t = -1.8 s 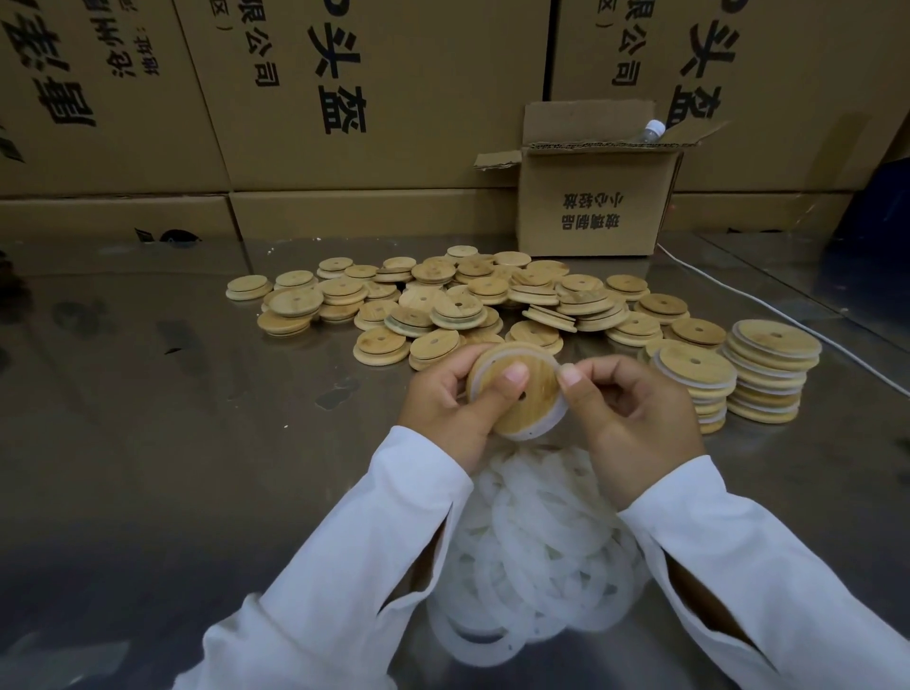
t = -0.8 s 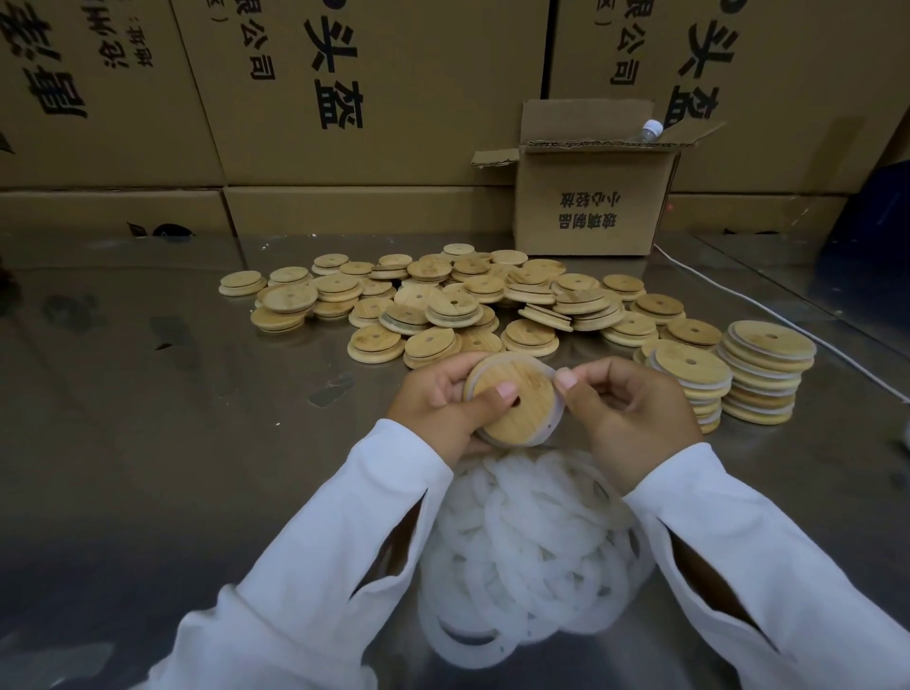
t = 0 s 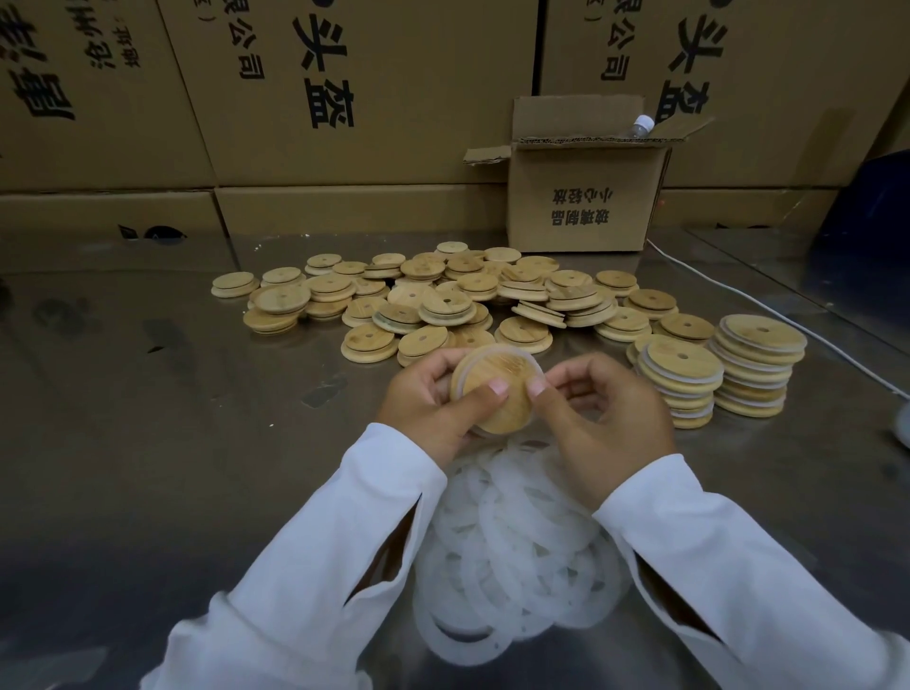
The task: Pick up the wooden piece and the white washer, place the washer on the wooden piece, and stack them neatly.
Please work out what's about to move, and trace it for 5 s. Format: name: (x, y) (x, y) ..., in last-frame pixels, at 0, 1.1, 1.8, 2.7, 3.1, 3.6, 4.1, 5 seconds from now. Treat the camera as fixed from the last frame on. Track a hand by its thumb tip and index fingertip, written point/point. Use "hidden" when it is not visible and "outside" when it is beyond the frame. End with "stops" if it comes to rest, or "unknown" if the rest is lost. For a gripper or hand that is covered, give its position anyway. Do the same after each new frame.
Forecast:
round wooden lid: (496, 388) (484, 388) (617, 320) (671, 332) (694, 337) stops
white silicone washer: (496, 388) (484, 390) (616, 323) hidden hidden hidden hidden hidden
round wooden lid: (424, 343) (424, 343) (424, 343) (424, 343) (431, 336) (539, 331) (501, 377) (461, 370)
left hand: (504, 385)/(499, 357) (481, 378)/(485, 351) (490, 371)/(489, 340) (388, 347)/(379, 331) (457, 330)/(404, 319) (558, 372)/(539, 268) (504, 361)/(514, 354) (452, 346)/(467, 330)
right hand: (524, 374)/(535, 385) (515, 387)/(519, 393) (637, 318)/(643, 326) (634, 320)/(654, 343) (578, 354)/(608, 371) (575, 333)/(580, 324) (529, 372)/(525, 375) (538, 405)/(543, 407)

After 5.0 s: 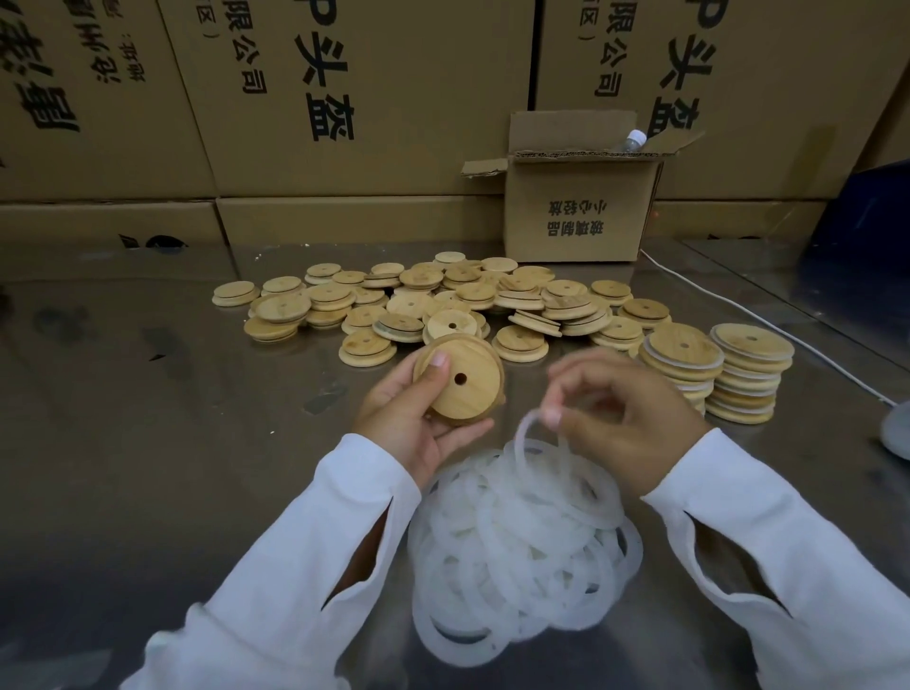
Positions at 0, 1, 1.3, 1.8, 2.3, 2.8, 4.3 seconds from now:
round wooden lid: (459, 377) (519, 412) (521, 409) (521, 406) (515, 398) (502, 404) (500, 407)
white silicone washer: (542, 448) (520, 412) (522, 409) (521, 406) (514, 398) (502, 404) (501, 409)
left hand: (450, 354)/(465, 338) (521, 413)/(535, 375) (537, 411)/(534, 366) (523, 406)/(535, 367) (503, 394)/(527, 362) (500, 394)/(510, 373) (509, 413)/(512, 375)
right hand: (534, 412)/(539, 414) (537, 367)/(544, 368) (539, 363)/(538, 351) (544, 364)/(541, 363) (540, 369)/(537, 363) (534, 380)/(531, 389) (531, 379)/(532, 387)

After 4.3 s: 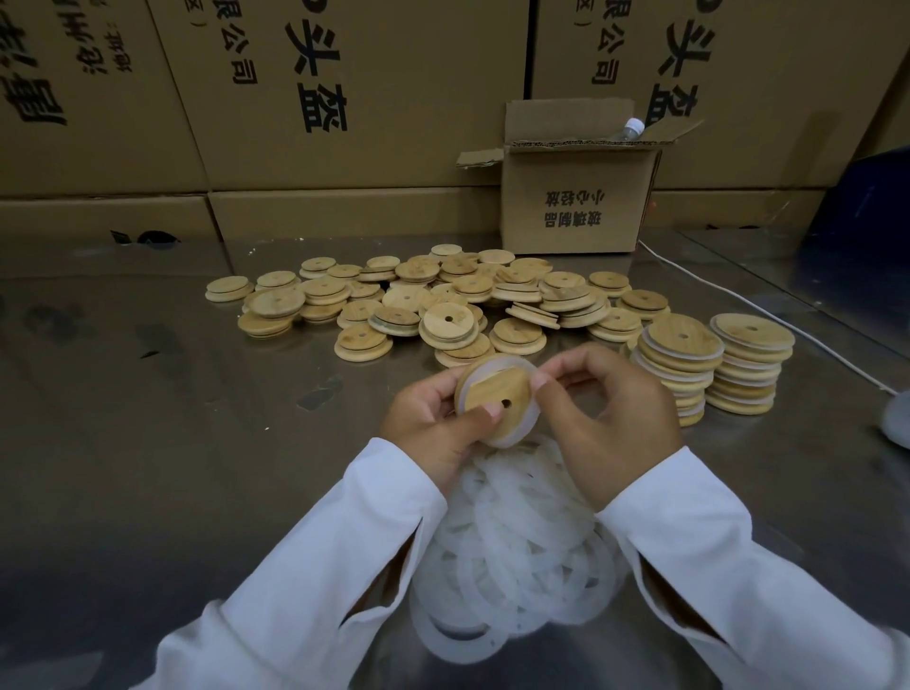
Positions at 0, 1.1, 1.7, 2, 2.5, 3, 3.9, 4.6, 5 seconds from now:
round wooden lid: (498, 401) (490, 402) (501, 403) (502, 394) (495, 391) (492, 391) (487, 400) (479, 395) (476, 394)
white silicone washer: (499, 403) (493, 404) (504, 404) (503, 396) (499, 391) (495, 392) (491, 402) (481, 397) (478, 396)
left hand: (507, 407)/(509, 369) (484, 390)/(500, 367) (504, 395)/(503, 373) (492, 374)/(506, 354) (477, 364)/(496, 353) (470, 364)/(490, 354) (483, 373)/(495, 365) (473, 365)/(484, 358) (473, 367)/(480, 358)
right hand: (529, 372)/(530, 380) (527, 378)/(527, 395) (525, 382)/(536, 368) (531, 373)/(533, 377) (531, 371)/(533, 382) (525, 377)/(528, 382) (527, 379)/(529, 390) (518, 396)/(519, 391) (513, 395)/(517, 391)

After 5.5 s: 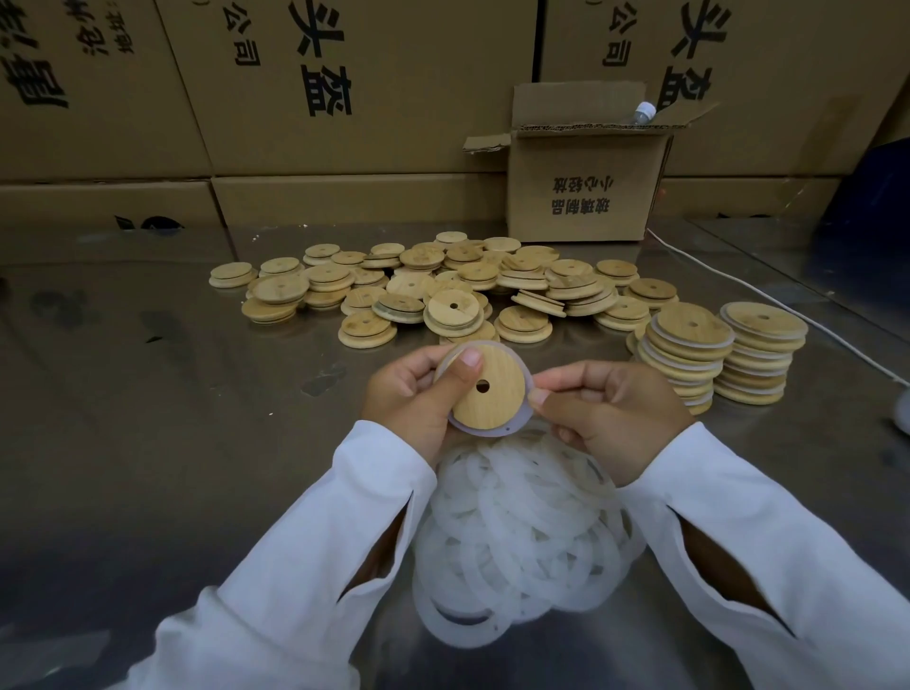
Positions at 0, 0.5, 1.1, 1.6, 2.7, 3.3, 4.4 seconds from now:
round wooden lid: (483, 387) (481, 384) (480, 381) (593, 306) (757, 302) stops
white silicone washer: (485, 390) (484, 387) (481, 383) (592, 309) (756, 306) stops
round wooden lid: (454, 309) (454, 309) (454, 309) (454, 309) (454, 309) (456, 307) (473, 370)
left hand: (481, 358)/(487, 353) (470, 352)/(479, 350) (466, 351)/(486, 351) (483, 346)/(492, 336) (483, 353)/(495, 345) (465, 300)/(446, 284) (496, 369)/(487, 353)
right hand: (521, 390)/(522, 385) (519, 387)/(522, 382) (520, 368)/(528, 356) (623, 303)/(618, 326) (777, 313)/(753, 335) (542, 370)/(558, 385) (553, 436)/(547, 433)

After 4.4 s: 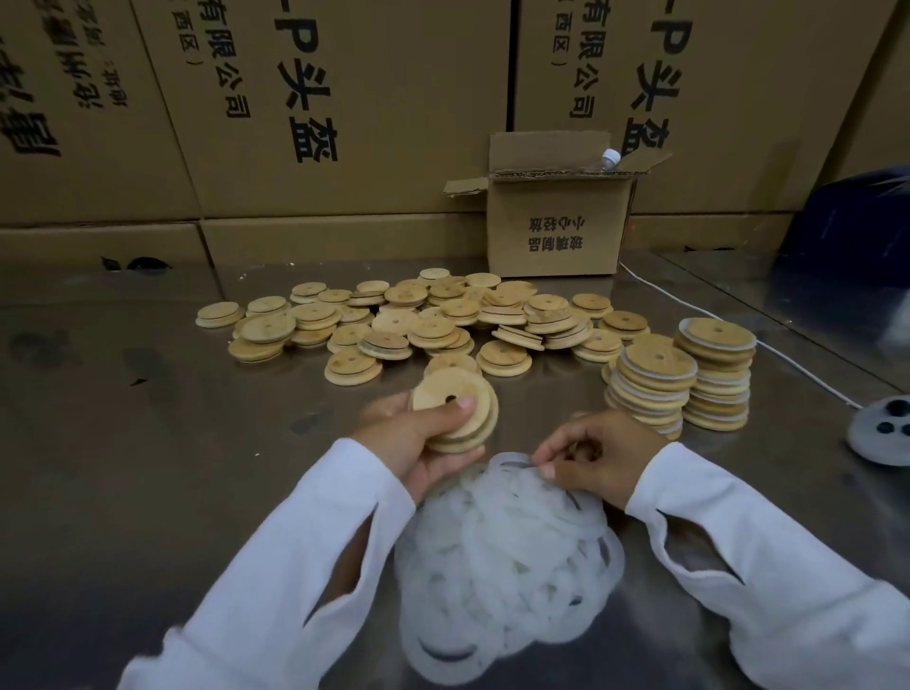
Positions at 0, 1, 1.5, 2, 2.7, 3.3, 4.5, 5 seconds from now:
round wooden lid: (454, 407) (494, 429) (514, 448) (508, 440) (494, 429) (486, 411) (486, 427) (489, 411)
white silicone washer: (518, 477) (505, 439) (516, 441) (509, 430) (497, 422) (488, 407) (490, 431) (491, 413)
left hand: (476, 406)/(467, 390) (500, 410)/(514, 400) (508, 413)/(527, 407) (487, 418)/(519, 400) (485, 399)/(503, 380) (465, 388)/(483, 362) (493, 410)/(496, 392) (480, 395)/(489, 377)
right hand: (533, 467)/(527, 465) (515, 395)/(517, 402) (516, 387)/(522, 383) (520, 385)/(523, 395) (520, 383)/(523, 389) (518, 379)/(518, 385) (512, 387)/(514, 401) (522, 371)/(525, 384)

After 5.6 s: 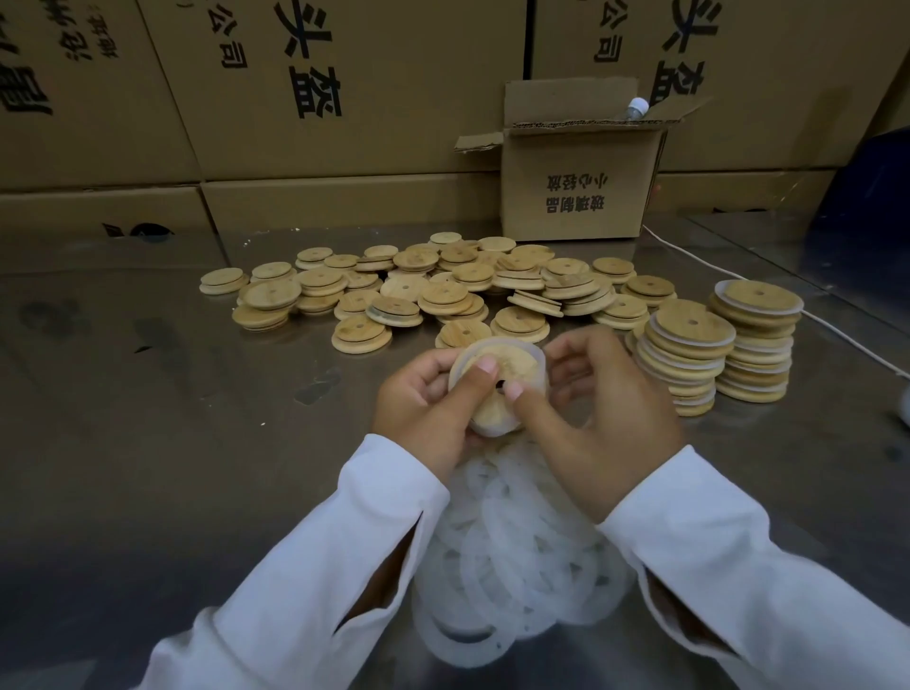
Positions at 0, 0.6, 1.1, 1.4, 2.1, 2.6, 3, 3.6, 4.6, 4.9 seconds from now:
round wooden lid: (498, 386) (502, 391) (501, 383) (507, 390) (506, 376) (499, 376) (499, 372) (500, 389) (489, 386) (608, 293)
white silicone washer: (498, 384) (502, 391) (503, 384) (510, 390) (509, 376) (502, 376) (499, 374) (501, 389) (489, 388) (608, 296)
left hand: (494, 360)/(500, 355) (512, 378)/(502, 343) (508, 373)/(499, 335) (513, 371)/(498, 346) (503, 368)/(492, 335) (490, 367)/(484, 340) (496, 367)/(482, 346) (503, 367)/(502, 351) (488, 360)/(487, 349) (493, 358)/(492, 335)
right hand: (508, 379)/(534, 360) (533, 363)/(542, 376) (537, 357)/(546, 371) (535, 354)/(555, 345) (550, 352)/(548, 361) (545, 356)/(545, 369) (535, 363)/(542, 371) (538, 363)/(537, 378) (513, 386)/(517, 393) (638, 298)/(636, 314)

